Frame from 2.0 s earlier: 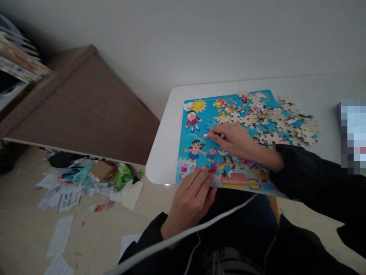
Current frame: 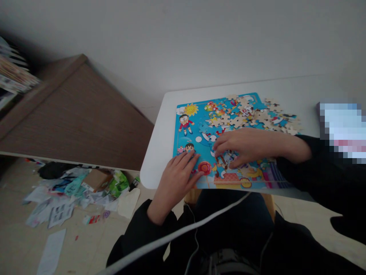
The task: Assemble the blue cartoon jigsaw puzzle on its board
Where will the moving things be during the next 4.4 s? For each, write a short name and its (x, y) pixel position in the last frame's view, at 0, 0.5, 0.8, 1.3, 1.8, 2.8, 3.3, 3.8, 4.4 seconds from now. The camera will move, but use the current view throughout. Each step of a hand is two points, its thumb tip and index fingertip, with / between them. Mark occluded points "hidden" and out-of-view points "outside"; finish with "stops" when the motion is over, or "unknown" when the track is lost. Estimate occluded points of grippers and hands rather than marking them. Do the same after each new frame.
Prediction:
blue and red puzzle piece: hidden (226, 158) (220, 165) (223, 163) (213, 152) (211, 161) (207, 162) (200, 161) (194, 159)
left hand: (204, 173)/(200, 156) (220, 180)/(218, 165) (220, 176)/(216, 170) (226, 168)/(223, 162) (210, 154)/(213, 146) (207, 169)/(209, 164) (203, 164)/(203, 160) (199, 167)/(197, 153) (187, 162)/(190, 157)
right hand: (229, 166)/(217, 159) (235, 160)/(227, 157) (243, 150)/(236, 146) (234, 158)/(227, 152) (236, 145)/(236, 149) (222, 152)/(220, 146) (222, 152)/(222, 146) (219, 150)/(218, 148) (211, 155)/(204, 152)

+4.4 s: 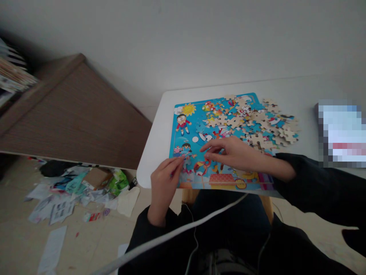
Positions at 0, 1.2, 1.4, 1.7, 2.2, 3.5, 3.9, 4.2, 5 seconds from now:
blue and yellow puzzle piece: hidden hidden hidden hidden hidden (209, 156) (185, 157) (196, 159) (243, 114)
left hand: (183, 163)/(186, 157) (199, 173)/(197, 163) (202, 173)/(202, 165) (201, 172)/(204, 163) (199, 169)/(205, 162) (207, 163)/(204, 160) (179, 162)/(179, 156) (188, 164)/(189, 158) (193, 184)/(195, 174)
right hand: (207, 156)/(200, 153) (214, 167)/(209, 157) (216, 165)/(210, 156) (216, 163)/(212, 157) (218, 163)/(213, 155) (215, 158)/(211, 158) (206, 174)/(194, 160) (204, 164)/(190, 151) (247, 115)/(238, 109)

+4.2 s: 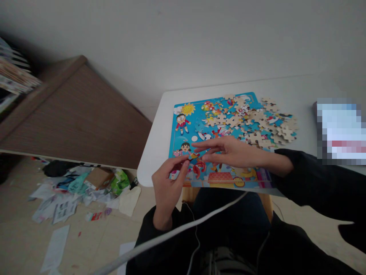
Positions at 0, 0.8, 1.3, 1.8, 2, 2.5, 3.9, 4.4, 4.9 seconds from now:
blue and yellow puzzle piece: (194, 157) (239, 112) (290, 83) (292, 94) hidden hidden (292, 94) stops
white and yellow puzzle piece: hidden hidden hidden hidden hidden (286, 109) (224, 138) (222, 128) (198, 106)
left hand: (187, 163)/(188, 157) (192, 182)/(194, 173) (197, 175)/(197, 156) (194, 175)/(197, 156) (194, 175)/(196, 156) (194, 174)/(195, 156) (228, 155)/(229, 145) (224, 155)/(225, 142) (182, 130)/(184, 123)
right hand: (203, 162)/(188, 150) (243, 114)/(235, 108) (297, 77)/(295, 75) (293, 90)/(297, 90) (282, 105)/(285, 103) (279, 114)/(279, 112) (220, 133)/(218, 139) (219, 129)/(215, 125) (197, 109)/(194, 109)

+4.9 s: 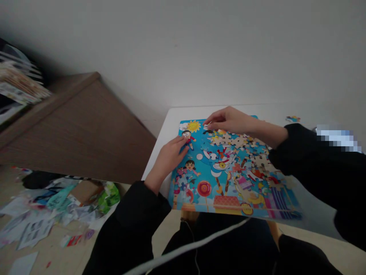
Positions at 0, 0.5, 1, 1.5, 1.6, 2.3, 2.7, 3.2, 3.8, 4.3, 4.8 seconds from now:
white and yellow puzzle piece: (207, 126) (186, 127) (185, 129) (185, 129) (185, 129) (186, 125) (186, 127) (185, 127) (185, 126) (187, 122) (185, 125)
right hand: (206, 129)/(202, 128) (186, 127)/(184, 126) (184, 131)/(183, 130) (185, 130)/(184, 131) (186, 129)/(184, 130) (191, 121)/(186, 122) (189, 124)/(185, 125) (187, 124)/(185, 125) (187, 127)/(184, 123) (185, 123)/(183, 119) (186, 126)/(184, 124)

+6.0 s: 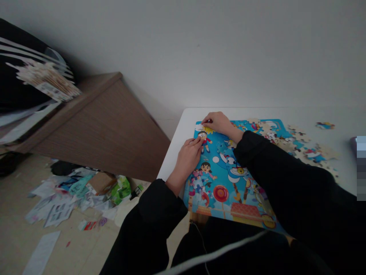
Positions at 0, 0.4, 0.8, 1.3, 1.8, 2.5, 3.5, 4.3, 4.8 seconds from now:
yellow sun puzzle piece: hidden hidden (233, 143) (233, 143) (234, 142) (209, 127) (211, 126) (209, 127) (209, 127)
right hand: (203, 124)/(202, 124) (204, 123)/(201, 123) (217, 125)/(212, 126) (243, 148)/(238, 147) (233, 146)/(235, 141) (210, 127)/(208, 124) (210, 123)/(210, 122) (210, 125)/(208, 123) (209, 126)/(208, 124)

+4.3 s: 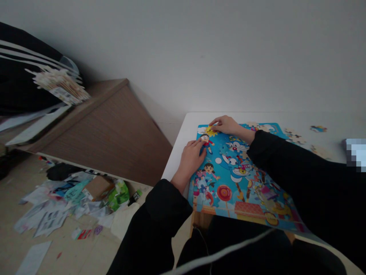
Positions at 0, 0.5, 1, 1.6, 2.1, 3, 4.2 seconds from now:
mostly blue puzzle piece: hidden hidden hidden hidden (251, 144) (236, 143) (232, 142)
left hand: (205, 149)/(206, 143) (205, 149)/(206, 142) (204, 149)/(207, 143) (204, 148)/(206, 143) (203, 148)/(206, 142) (203, 148)/(204, 141) (220, 140)/(218, 139)
right hand: (211, 128)/(209, 126) (211, 129)/(209, 127) (211, 128)/(207, 129) (239, 141)/(233, 143) (254, 154)/(248, 151) (238, 147)/(235, 146) (238, 145)/(235, 143)

